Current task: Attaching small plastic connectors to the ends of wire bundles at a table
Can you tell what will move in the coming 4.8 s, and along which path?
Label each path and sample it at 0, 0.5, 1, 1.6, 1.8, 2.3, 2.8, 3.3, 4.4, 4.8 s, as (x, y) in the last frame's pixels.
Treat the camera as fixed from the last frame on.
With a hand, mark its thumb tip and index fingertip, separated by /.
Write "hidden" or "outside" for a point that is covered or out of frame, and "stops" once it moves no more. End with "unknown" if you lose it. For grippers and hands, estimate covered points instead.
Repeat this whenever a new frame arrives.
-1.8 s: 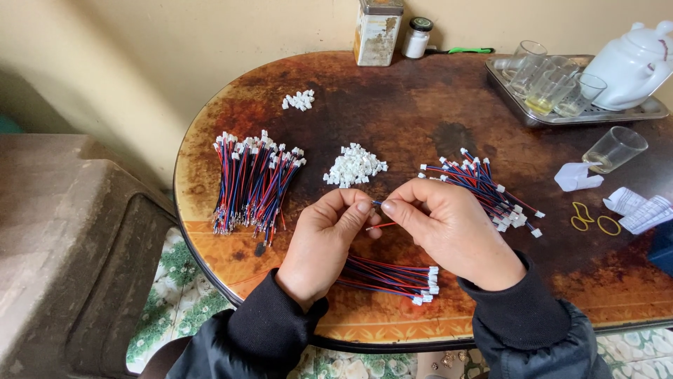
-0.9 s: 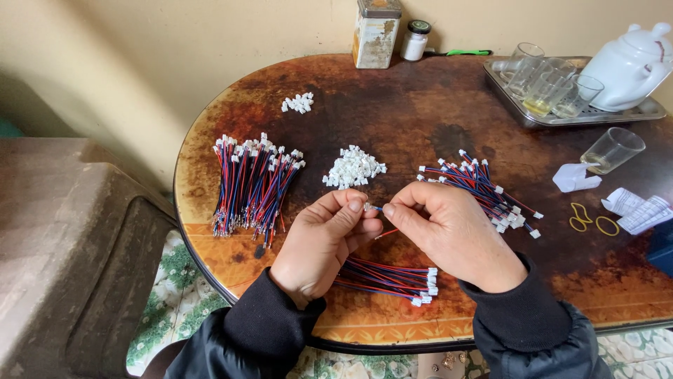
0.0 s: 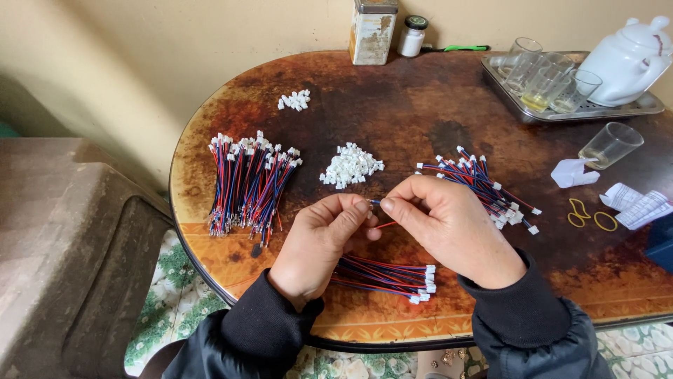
right hand: (387, 204)/(389, 216) (387, 204)/(389, 216) (389, 209)/(390, 219) (390, 207)/(391, 217) (390, 207)/(392, 218) (385, 210)/(386, 223) (379, 207)/(376, 222) (383, 217)/(385, 223) (386, 208)/(392, 221) (387, 205)/(393, 222)

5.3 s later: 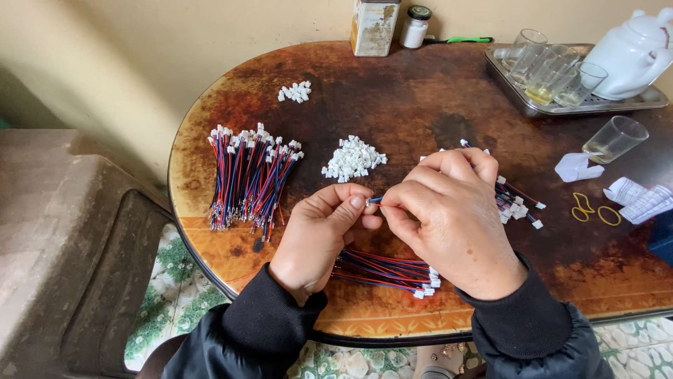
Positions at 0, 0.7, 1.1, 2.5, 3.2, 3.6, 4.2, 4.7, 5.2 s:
red, blue and black wire set: (377, 200) (378, 202) (379, 201) (411, 258) hidden hidden hidden hidden hidden
red, blue and black wire set: hidden hidden hidden hidden hidden hidden (415, 184) (396, 213) (382, 217)
small bunch of wires with white connectors: (387, 272) (387, 272) (387, 272) (396, 269) (390, 258) (392, 256) (376, 259) stops
left hand: (361, 199)/(369, 196) (362, 200)/(372, 197) (362, 200)/(371, 198) (399, 272)/(394, 250) (385, 257)/(379, 249) (386, 257)/(379, 249) (389, 240)/(374, 220) (382, 218)/(383, 221) (373, 217)/(369, 228)
right hand: (394, 199)/(398, 219) (393, 200)/(398, 220) (395, 197)/(399, 218) (429, 260)/(426, 248) (422, 249)/(416, 245) (418, 244)/(414, 239) (461, 191)/(456, 186) (429, 216)/(421, 209) (394, 216)/(395, 202)

